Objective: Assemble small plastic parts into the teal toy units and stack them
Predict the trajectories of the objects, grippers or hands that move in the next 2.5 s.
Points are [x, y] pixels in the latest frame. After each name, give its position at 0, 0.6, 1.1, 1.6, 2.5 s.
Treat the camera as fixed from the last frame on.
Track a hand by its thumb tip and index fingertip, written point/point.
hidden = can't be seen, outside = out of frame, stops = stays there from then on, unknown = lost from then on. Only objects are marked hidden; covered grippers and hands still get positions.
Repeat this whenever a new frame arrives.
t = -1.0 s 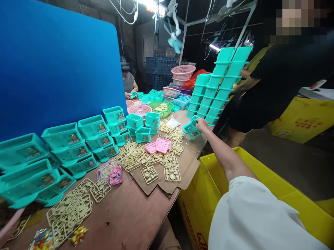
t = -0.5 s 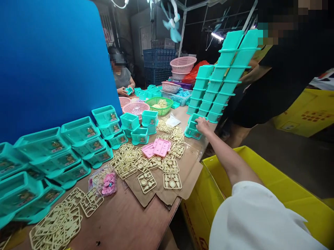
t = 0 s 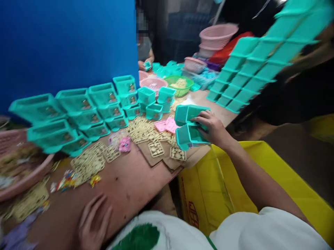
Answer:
teal toy unit: [190, 115] [105, 173] [98, 186] [56, 224] [30, 231]
teal toy unit: [189, 137] [117, 196] [124, 190] [108, 206] [87, 207]
teal toy unit: [51, 135] [51, 135] [51, 135] [51, 135] [80, 150]
left hand: [109, 211]/[108, 200] [92, 205]/[81, 186] [81, 194]/[84, 194] outside/[32, 249] [79, 223]/[77, 213]
right hand: [194, 126]/[188, 124] [120, 187]/[110, 175] [129, 197]/[127, 186] [110, 218]/[111, 198] [90, 145]/[91, 147]

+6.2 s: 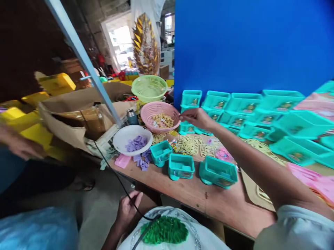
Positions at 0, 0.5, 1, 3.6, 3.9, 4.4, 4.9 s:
teal toy unit: [181, 167] [181, 167] [181, 167] [181, 167] [181, 167] [188, 171] [185, 170]
left hand: [140, 194]/[141, 199] [153, 174]/[164, 166] [167, 171]/[173, 167] [196, 202]/[200, 202] [187, 186]/[192, 183] [184, 163]/[185, 162] [181, 166]/[182, 165]
right hand: [179, 118]/[178, 121] [232, 97]/[227, 98] [236, 100]/[231, 97] outside [249, 153]/[247, 149] [220, 189]/[213, 175] [194, 198]/[185, 178]

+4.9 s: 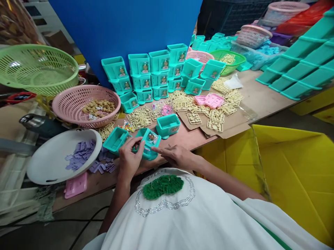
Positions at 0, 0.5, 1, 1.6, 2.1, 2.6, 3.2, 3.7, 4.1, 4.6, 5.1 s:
teal toy unit: [148, 142] [143, 140] [142, 144] [142, 140] stops
teal toy unit: [168, 126] [169, 127] [167, 127] [167, 127] [167, 127] [167, 127] [167, 127] [170, 132] [174, 137] [176, 142] [175, 143]
small purple plastic piece: hidden hidden hidden [78, 151] [134, 148] [159, 141] [177, 133] [191, 128] [190, 128] [188, 132] [184, 137]
left hand: [144, 141]/[144, 140] [142, 148]/[144, 141] [140, 157]/[139, 150] [140, 157]/[141, 152] [131, 159]/[141, 150] [159, 140]/[156, 141] [173, 139]/[174, 133] [171, 129]/[171, 130] [174, 130]/[175, 130] [174, 131]/[174, 137] [178, 132]/[177, 140]
right hand: [165, 157]/[152, 148] [168, 128]/[162, 125] [86, 149]/[84, 155] [80, 149]/[77, 152] unknown

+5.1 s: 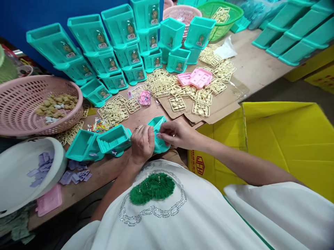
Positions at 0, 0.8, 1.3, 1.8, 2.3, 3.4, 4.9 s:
teal toy unit: [85, 147] [85, 147] [85, 147] [85, 147] [85, 147] [83, 143] [250, 58]
teal toy unit: [114, 140] [114, 140] [114, 140] [114, 140] [114, 140] [122, 142] [278, 31]
teal toy unit: [159, 135] [158, 133] [158, 131] [159, 129] [157, 131] [141, 116] [277, 65]
left hand: [151, 128]/[153, 137] [151, 124]/[153, 128] [154, 119]/[155, 125] [148, 120]/[152, 126] [141, 121]/[147, 127] [96, 148]/[93, 139] unknown
right hand: [159, 135]/[164, 139] [161, 134]/[167, 138] [163, 132]/[162, 137] [159, 131]/[163, 135] [152, 133]/[159, 136] [126, 132]/[125, 120] [277, 48]/[277, 41]

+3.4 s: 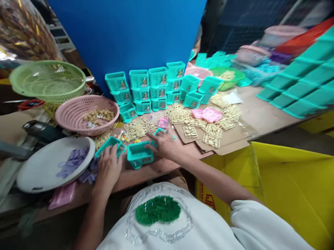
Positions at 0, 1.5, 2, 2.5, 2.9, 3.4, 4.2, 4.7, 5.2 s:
teal toy unit: [110, 147] [252, 107] [249, 105] stops
teal toy unit: [140, 153] [271, 94] [260, 95] [259, 93] [259, 93] [259, 93] hidden hidden hidden
teal toy unit: [159, 135] [274, 118] [267, 113] stops
teal toy unit: [193, 100] [193, 100] [193, 100] [193, 100] [191, 100] [190, 99] [141, 153] [139, 157] [138, 159]
right hand: [146, 145]/[147, 136] [273, 105]/[272, 100] [266, 99]/[269, 97] [209, 94]/[206, 92] [192, 96]/[191, 96] [194, 89]/[194, 92] [120, 136]/[117, 136] [81, 163]/[80, 166] [73, 165]/[71, 168]

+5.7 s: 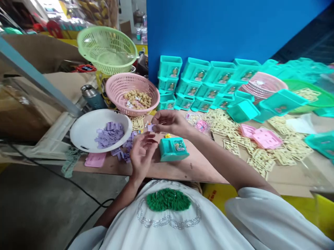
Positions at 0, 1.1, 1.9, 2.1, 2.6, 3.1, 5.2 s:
teal toy unit: [174, 149] [173, 150] [172, 151] [173, 151] [172, 151] [172, 151] [186, 161]
left hand: [155, 143]/[151, 134] [182, 158]/[168, 141] [181, 158]/[168, 142] [180, 157]/[168, 143] [179, 157]/[170, 145] [178, 156]/[170, 147] [182, 158]/[181, 149]
right hand: [150, 130]/[154, 126] [175, 146]/[178, 149] [174, 146]/[177, 146] [174, 146]/[177, 148] [174, 148]/[175, 153] [173, 147]/[175, 149] [188, 156]/[186, 152]

